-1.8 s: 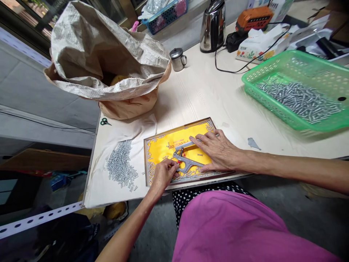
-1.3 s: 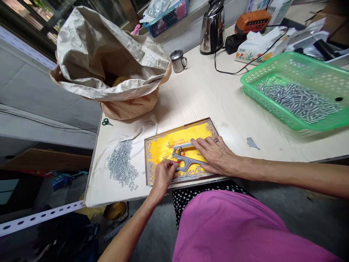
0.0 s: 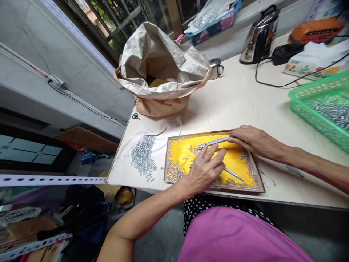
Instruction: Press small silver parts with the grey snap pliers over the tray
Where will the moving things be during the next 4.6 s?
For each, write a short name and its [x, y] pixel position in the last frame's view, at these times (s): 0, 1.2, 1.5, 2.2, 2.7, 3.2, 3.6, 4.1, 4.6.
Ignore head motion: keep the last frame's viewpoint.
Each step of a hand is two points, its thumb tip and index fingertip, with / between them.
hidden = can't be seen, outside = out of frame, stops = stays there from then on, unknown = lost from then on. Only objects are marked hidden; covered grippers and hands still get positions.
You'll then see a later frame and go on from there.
grey snap pliers: [212, 148] [210, 164] [210, 164] [209, 157] [209, 157] [207, 165] [209, 162] [206, 157] [203, 156]
small silver part: hidden hidden hidden [157, 155] [152, 156] [175, 161] [197, 164] [200, 163] hidden
left hand: [221, 168]/[223, 165] [158, 165]/[160, 168] [158, 161]/[158, 163] [157, 155]/[158, 155] [151, 155]/[152, 156] [175, 162]/[175, 162] [197, 164]/[198, 167] [202, 164]/[199, 167] [203, 166]/[198, 169]
right hand: [230, 140]/[235, 143] [228, 149]/[235, 151] [227, 149]/[234, 152] [156, 156]/[159, 162] [154, 156]/[156, 158] [204, 161]/[212, 162] [220, 168]/[222, 170] [222, 164]/[217, 166] [216, 162]/[214, 163]

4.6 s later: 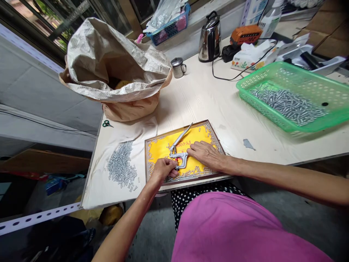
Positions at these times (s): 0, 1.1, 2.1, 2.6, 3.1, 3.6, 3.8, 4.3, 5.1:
grey snap pliers: [181, 152] [182, 154] [184, 157] [184, 158] [186, 155] [187, 150] [186, 142] [190, 144] [192, 154]
left hand: [181, 162]/[177, 166] [181, 163]/[177, 168] [181, 165]/[177, 169] [178, 165]/[177, 169] [187, 158]/[185, 144] [186, 151]/[184, 146] [187, 151]/[191, 144] [197, 160]/[200, 156] [138, 163]/[139, 164]
right hand: [192, 155]/[191, 156] [189, 156]/[186, 140] [193, 165]/[186, 143] [193, 159]/[184, 143] [193, 157]/[184, 142] [194, 146]/[193, 145] [193, 152]/[193, 137] [200, 133]/[204, 136] [202, 137]/[206, 139]

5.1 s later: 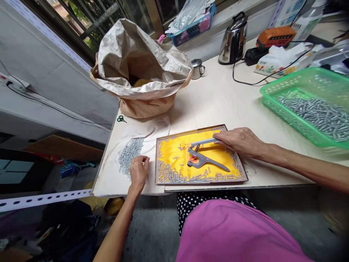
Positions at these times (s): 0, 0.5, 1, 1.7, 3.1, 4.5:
left hand: [148, 158]/[149, 160] [187, 158]/[187, 161] [188, 160]/[189, 162] [189, 160]/[189, 163] [201, 155]/[201, 143] [146, 144]/[146, 144]
right hand: [217, 140]/[221, 143] [212, 139]/[216, 141] [209, 135]/[204, 135] [205, 159]/[202, 135] [206, 153]/[206, 144] [217, 141]/[221, 143]

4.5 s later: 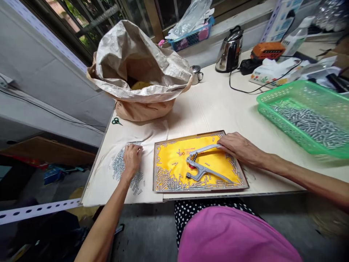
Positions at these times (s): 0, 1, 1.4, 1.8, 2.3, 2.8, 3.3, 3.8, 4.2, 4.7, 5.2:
grey snap pliers: [202, 164] [199, 166] [201, 169] [200, 169] [203, 164] [200, 157] [200, 154] [199, 166] [197, 170] [197, 165] [199, 162]
left hand: [143, 149]/[143, 149] [188, 171]/[187, 175] [188, 172]/[188, 176] [187, 173]/[187, 177] [200, 165]/[201, 150] [202, 162]/[202, 155] [205, 168]/[203, 163] [135, 161]/[135, 162] [133, 160]/[135, 161] [187, 169]/[184, 170] [190, 168]/[187, 171]
right hand: [218, 147]/[221, 149] [213, 154]/[212, 147] [211, 181]/[210, 151] [214, 174]/[210, 153] [209, 164]/[201, 149] [204, 163]/[204, 151] [214, 138]/[218, 141] [214, 146]/[217, 147] [210, 150]/[215, 151] [207, 144]/[211, 145] [207, 142]/[209, 141]

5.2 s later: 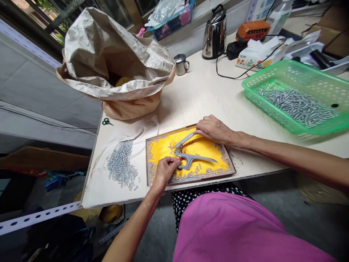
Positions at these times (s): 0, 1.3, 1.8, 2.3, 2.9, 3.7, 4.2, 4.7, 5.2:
grey snap pliers: [189, 154] [189, 160] [188, 159] [188, 153] [188, 145] [193, 157] stops
left hand: [182, 161]/[180, 163] [181, 167]/[180, 170] [186, 164]/[181, 149] [188, 156]/[186, 153] [193, 162]/[195, 158] [134, 163]/[136, 164] [180, 162]/[180, 163] [182, 164]/[182, 167] [182, 165]/[182, 169]
right hand: [194, 134]/[198, 132] [198, 166]/[192, 139] [200, 161]/[190, 144] [194, 151]/[194, 152] [198, 135]/[203, 134] [204, 136]/[209, 135] [201, 136]/[207, 135] [201, 137]/[206, 136] [200, 137]/[204, 137]

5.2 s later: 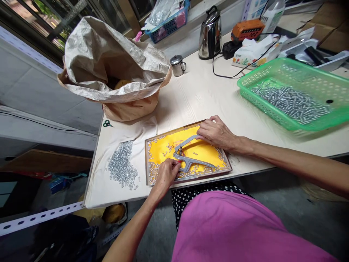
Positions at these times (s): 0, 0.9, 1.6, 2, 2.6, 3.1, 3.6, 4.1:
grey snap pliers: [188, 157] [187, 161] [187, 159] [189, 153] [185, 143] [193, 146] [189, 154] [192, 153]
left hand: [180, 164]/[180, 168] [178, 166]/[179, 169] [185, 165]/[181, 153] [187, 156]/[186, 144] [191, 154]/[194, 148] [149, 152]/[151, 149] [128, 156]/[131, 157] [130, 159]/[133, 159]
right hand: [196, 137]/[201, 136] [196, 166]/[191, 142] [197, 160]/[188, 145] [195, 150]/[187, 141] [196, 152]/[196, 137] [208, 129]/[215, 129] [203, 136]/[208, 136] [205, 137]/[209, 137]

